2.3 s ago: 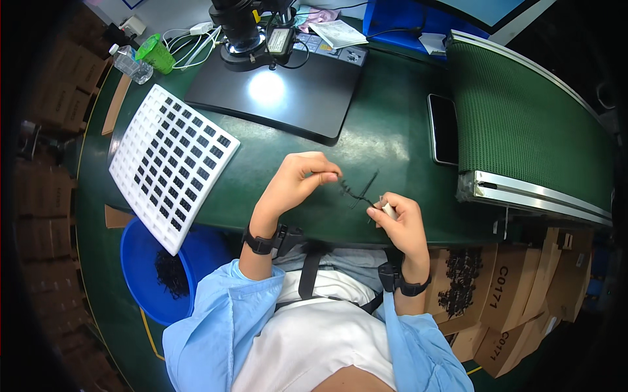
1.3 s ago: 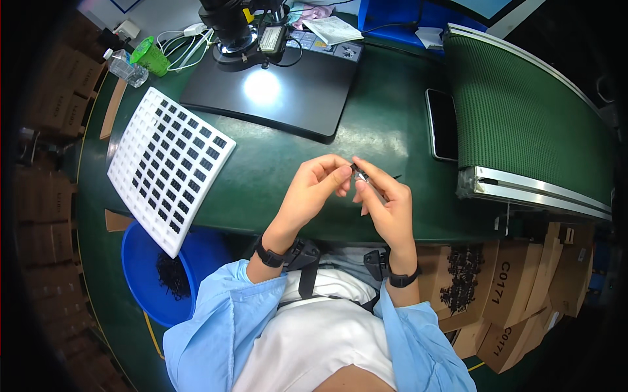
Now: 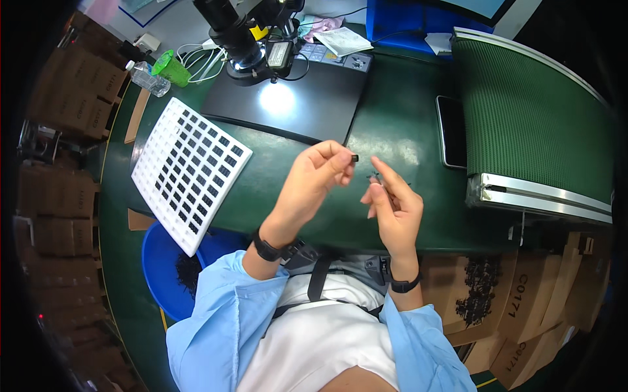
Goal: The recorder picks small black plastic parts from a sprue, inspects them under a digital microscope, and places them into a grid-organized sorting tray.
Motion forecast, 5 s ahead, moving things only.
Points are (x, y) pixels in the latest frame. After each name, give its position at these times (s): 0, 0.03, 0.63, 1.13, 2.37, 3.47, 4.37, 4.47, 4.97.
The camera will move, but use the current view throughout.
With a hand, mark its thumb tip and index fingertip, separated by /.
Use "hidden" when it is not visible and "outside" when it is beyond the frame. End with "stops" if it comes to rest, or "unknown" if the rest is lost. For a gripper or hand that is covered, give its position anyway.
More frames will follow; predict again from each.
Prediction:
small white-handled trimming knife: (379, 181) (377, 181) (373, 180) (373, 179) (397, 198) (397, 199) (402, 207) (404, 207) (364, 216)
black plastic sprue: (375, 176) (375, 176) (375, 176) (375, 176) (375, 176) (375, 176) (393, 192) (393, 191) (337, 201)
small black plastic part: (354, 158) (358, 160) (367, 167) (368, 168) (265, 86) (180, 127) hidden hidden hidden
small black plastic part: hidden hidden hidden hidden (374, 182) (374, 182) (379, 173) (378, 171) (333, 173)
left hand: (337, 148)/(344, 154) (343, 151)/(349, 158) (358, 160)/(360, 174) (361, 165)/(364, 175) (271, 93)/(268, 97) (177, 131)/(175, 127) (177, 133)/(179, 109) (196, 123)/(193, 100) (332, 179)/(336, 180)
right hand: (373, 186)/(374, 160) (370, 187)/(372, 160) (366, 186)/(371, 157) (369, 183)/(369, 157) (395, 201)/(393, 186) (396, 200)/(393, 189) (391, 199)/(396, 204) (390, 197)/(397, 204) (346, 206)/(358, 211)

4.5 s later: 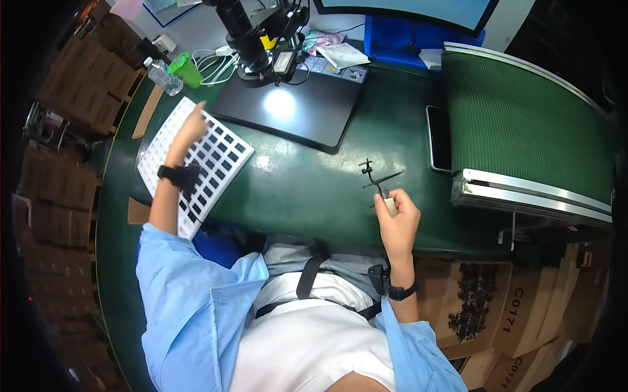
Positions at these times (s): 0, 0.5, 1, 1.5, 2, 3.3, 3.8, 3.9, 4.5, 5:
small white-handled trimming knife: (391, 205) (350, 207) (351, 190) (336, 193) (321, 195) (369, 201) (366, 202) (365, 202) (373, 202) (374, 201)
black plastic sprue: (377, 182) (317, 185) (300, 174) hidden hidden hidden hidden hidden hidden hidden
small black plastic part: (367, 170) (324, 166) (267, 188) (287, 172) (310, 181) (280, 101) (278, 94) (279, 95) (196, 114) (191, 124)
left hand: (205, 121)/(203, 101) (322, 170)/(326, 174) (258, 183)/(271, 197) (280, 174)/(286, 172) (306, 185)/(305, 179) (282, 98)/(275, 97) (281, 100)/(278, 101) (282, 100)/(278, 101) (194, 118)/(194, 114) (189, 125)/(189, 123)
right hand: (378, 195)/(385, 201) (335, 198)/(345, 203) (328, 185)/(337, 187) (218, 218)/(218, 205) (315, 199)/(317, 175) (367, 203)/(365, 188) (365, 206)/(368, 187) (365, 205)/(368, 187) (372, 202)/(376, 185) (372, 203)/(378, 185)

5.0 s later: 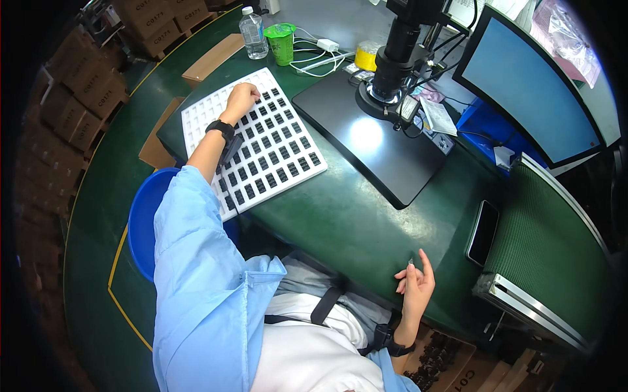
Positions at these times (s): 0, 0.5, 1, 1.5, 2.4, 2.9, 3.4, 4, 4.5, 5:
small white-handled trimming knife: (411, 264) (409, 262) (408, 264) (406, 263) (404, 263) (403, 261) (411, 275) (420, 293) (556, 354) hidden
left hand: (257, 98)/(257, 96) (278, 116)/(281, 100) outside outside outside (475, 376)/(495, 386) (480, 342)/(585, 274) (456, 333)/(529, 321) (508, 362)/(548, 358) unknown

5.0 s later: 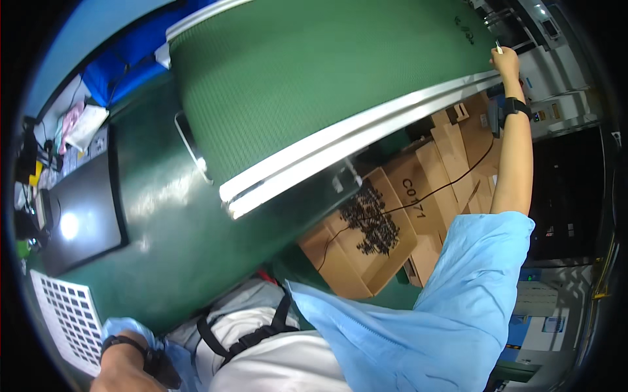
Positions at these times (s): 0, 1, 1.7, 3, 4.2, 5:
small white-handled trimming knife: (498, 49) (470, 34) (210, 252) (189, 242) (151, 288) (152, 283)
black plastic sprue: (464, 30) (465, 27) (177, 223) (171, 243) (164, 250) (164, 250)
small black plastic part: hidden hidden hidden (130, 267) (139, 283) (142, 277)
right hand: (492, 50)/(492, 52) (471, 37)/(474, 36) (195, 243)/(201, 240) (175, 251)/(183, 241) (152, 292)/(134, 274) (154, 283)/(137, 267)

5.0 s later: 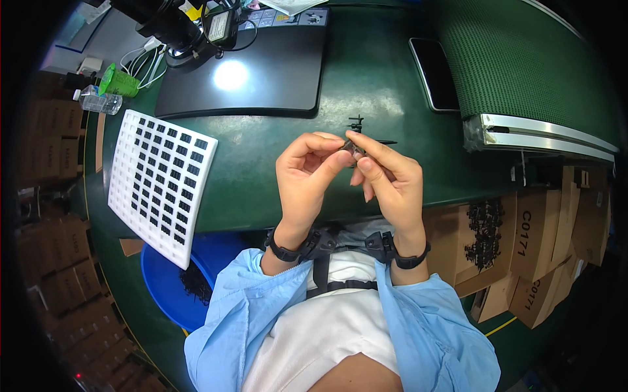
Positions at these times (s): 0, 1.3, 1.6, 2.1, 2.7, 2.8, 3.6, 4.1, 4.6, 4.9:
small white-handled trimming knife: (359, 158) (373, 170) (373, 170) (382, 168) (384, 167) (384, 166) (388, 164) (378, 149) (383, 167) (401, 178)
black plastic sprue: (359, 132) (359, 132) (359, 132) (359, 132) (359, 132) (359, 132) (364, 143) (358, 124) (367, 129) (379, 142)
small black plastic part: (347, 146) (220, 72) (222, 71) (187, 100) (141, 147) (140, 148) hidden hidden hidden hidden
small black plastic part: hidden (358, 160) (358, 160) (358, 160) (358, 160) (358, 160) (358, 158) (357, 142) (364, 149) (333, 130)
left hand: (344, 156)/(339, 144) (225, 73)/(221, 77) (225, 74)/(223, 77) (183, 99)/(185, 95) (140, 148)/(137, 146) (140, 149)/(138, 147) (183, 155)/(180, 143) (353, 149)/(349, 141) (362, 147)/(363, 144) (331, 134)/(333, 127)
right hand: (360, 160)/(351, 133) (375, 176)/(369, 161) (374, 175)/(368, 161) (381, 172)/(375, 159) (384, 169)/(377, 158) (384, 169)/(378, 158) (368, 163)/(380, 157) (365, 145)/(371, 145) (368, 162)/(376, 158) (381, 171)/(387, 175)

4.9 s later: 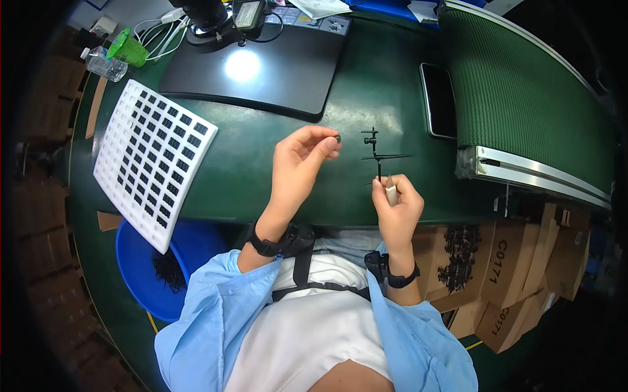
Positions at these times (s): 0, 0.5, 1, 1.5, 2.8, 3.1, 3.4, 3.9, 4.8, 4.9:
small white-handled trimming knife: (391, 193) (377, 180) (372, 179) (373, 181) (374, 181) (371, 184) (371, 182) (371, 182) (377, 182) (377, 182)
black plastic sprue: (377, 157) (359, 164) stops
small black plastic part: (338, 138) (359, 155) (363, 166) (365, 169) (248, 59) (240, 56) (236, 56) (237, 55) (133, 102) (131, 107)
left hand: (334, 141)/(337, 135) (354, 162)/(357, 154) (359, 170)/(359, 164) (361, 173)/(361, 166) (250, 60)/(247, 62) (244, 57)/(242, 61) (243, 59)/(239, 63) (241, 62)/(240, 62) (132, 107)/(133, 104) (131, 110)/(131, 108)
right hand: (374, 184)/(379, 188) (367, 178)/(369, 154) (365, 181)/(365, 151) (368, 187)/(367, 155) (373, 186)/(371, 163) (372, 186)/(368, 169) (370, 187)/(366, 170) (372, 188)/(367, 171) (378, 186)/(374, 169) (378, 185)/(374, 168)

